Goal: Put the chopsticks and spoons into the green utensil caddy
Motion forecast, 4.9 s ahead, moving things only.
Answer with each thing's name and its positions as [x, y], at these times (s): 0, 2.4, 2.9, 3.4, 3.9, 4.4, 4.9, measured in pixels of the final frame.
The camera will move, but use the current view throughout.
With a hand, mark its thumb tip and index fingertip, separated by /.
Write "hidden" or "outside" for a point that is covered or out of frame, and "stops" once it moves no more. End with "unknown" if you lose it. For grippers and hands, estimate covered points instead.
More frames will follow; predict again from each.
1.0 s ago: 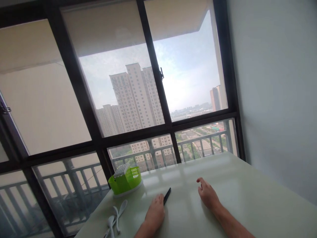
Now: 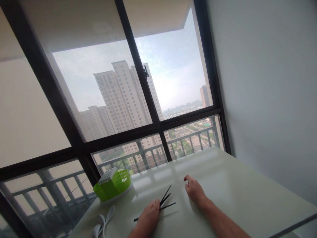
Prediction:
pair of black chopsticks: [158, 207] [201, 197] stops
pair of black chopsticks: [158, 207] [194, 199] stops
pair of black chopsticks: [158, 207] [192, 200] stops
white soup spoon: [108, 218] hidden [164, 198] [171, 195] [186, 207] [192, 206] [192, 206]
white soup spoon: [103, 224] hidden [161, 199] [170, 195] [185, 208] stops
white soup spoon: [97, 231] hidden [158, 199] [169, 196] [184, 208] stops
right hand: [189, 185]/[185, 182] [172, 220]/[173, 217] [158, 202]/[167, 183] [170, 196]/[169, 191] [186, 199]/[188, 193] [205, 174]/[204, 175] [204, 177]/[203, 171]

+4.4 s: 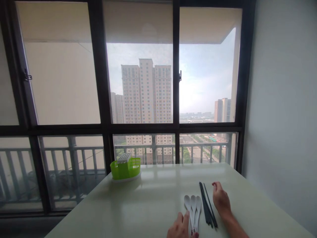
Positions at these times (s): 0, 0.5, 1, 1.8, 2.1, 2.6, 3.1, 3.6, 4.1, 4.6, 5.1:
green utensil caddy: [126, 169] [126, 168] [155, 167] [179, 168] stops
pair of black chopsticks: [211, 206] [211, 206] [211, 206] [211, 206] [211, 206] [211, 206] [211, 205] [214, 205] [199, 186] [175, 190] [173, 194]
left hand: [194, 237]/[188, 213] [117, 168]/[113, 162] [153, 167]/[155, 158] [178, 169]/[182, 159] [181, 171]/[185, 157] [168, 183]/[166, 193] [166, 192]/[160, 201] [167, 193]/[162, 202] [172, 195]/[171, 201] [178, 203]/[178, 206] [174, 207]/[176, 205]
right hand: [215, 185]/[212, 186] [212, 188]/[212, 182] [210, 188]/[210, 183] [211, 190]/[210, 185] [211, 190]/[210, 186] [211, 190]/[209, 189] [206, 193]/[210, 195] [214, 202]/[212, 200] [202, 188]/[203, 190] [176, 191]/[178, 192] [174, 189]/[175, 194]

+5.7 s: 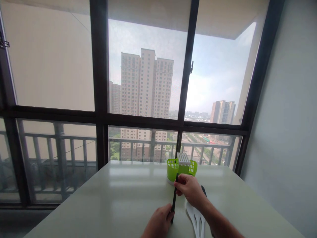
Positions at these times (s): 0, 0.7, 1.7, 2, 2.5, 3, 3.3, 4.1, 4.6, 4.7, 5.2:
pair of black chopsticks: [175, 197] [175, 158] stops
pair of black chopsticks: [204, 192] [204, 192] [204, 192] [204, 192] [214, 212] [215, 214] [215, 215] [175, 192] [172, 197] [171, 197] [175, 149]
left hand: [171, 213]/[173, 217] [169, 211]/[171, 206] [169, 211]/[171, 208] [169, 207]/[171, 206] [168, 205]/[169, 206] [167, 204]/[169, 206] [167, 204]/[169, 207] [170, 205]/[172, 202] [170, 209]/[172, 212] [170, 210]/[172, 213] [166, 202]/[167, 200]
right hand: [174, 183]/[176, 186] [175, 152]/[177, 152] [178, 147]/[181, 149] [201, 179]/[207, 183] [204, 201]/[207, 201] unknown

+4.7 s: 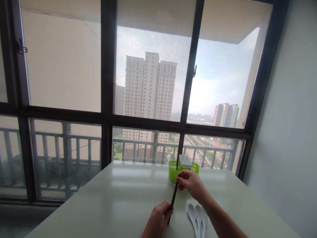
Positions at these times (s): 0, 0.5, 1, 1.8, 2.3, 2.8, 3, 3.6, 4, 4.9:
pair of black chopsticks: [173, 198] [179, 151] [177, 160] stops
pair of black chopsticks: [209, 208] [209, 208] [209, 208] [209, 208] [209, 208] [217, 215] [220, 217] [178, 193] [174, 195] [176, 159]
left hand: [171, 212]/[173, 215] [167, 204]/[169, 202] [169, 206]/[170, 209] [170, 205]/[170, 210] [168, 203]/[169, 208] [168, 201]/[168, 207] [168, 202]/[168, 208] [172, 208]/[175, 204] [172, 212]/[173, 217] [169, 209]/[171, 206]
right hand: [175, 178]/[177, 181] [183, 135]/[185, 137] [177, 152]/[177, 153] [177, 151]/[177, 154] [194, 151]/[195, 155] unknown

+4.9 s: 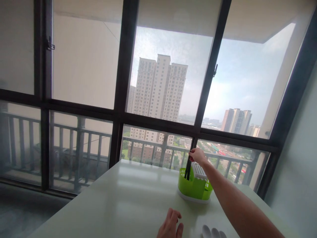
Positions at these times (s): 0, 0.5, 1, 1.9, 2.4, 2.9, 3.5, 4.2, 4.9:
white soup spoon: [222, 235] [222, 235] [222, 235] outside [223, 195] [207, 186] [190, 177] stops
white soup spoon: [215, 233] [215, 233] [215, 233] [215, 233] [215, 233] [215, 233] [215, 233] [221, 237] [198, 197]
left hand: [179, 224]/[181, 221] [178, 225]/[181, 222] [179, 223]/[181, 222] [180, 220]/[180, 226] [181, 222]/[180, 228] [180, 228]/[182, 231] stops
right hand: [189, 153]/[189, 155] [188, 158]/[189, 160] [191, 159]/[187, 160] [221, 232]/[217, 228] [227, 185]/[224, 183] [183, 171]/[182, 166] [201, 171]/[202, 177] [224, 220]/[218, 217] [190, 170]/[185, 167]

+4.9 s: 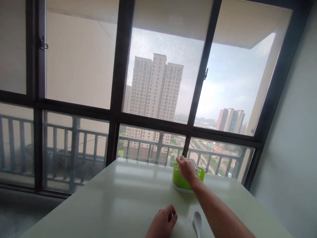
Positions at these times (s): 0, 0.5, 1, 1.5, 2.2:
white soup spoon: [189, 188] [178, 170] [180, 170] [180, 170] hidden
white soup spoon: [198, 223] [198, 223] [197, 223] [191, 181] hidden
right hand: [183, 165]/[179, 162] [183, 170]/[181, 171] [201, 221]/[195, 212] [198, 170]/[196, 171] [180, 164]/[176, 163]

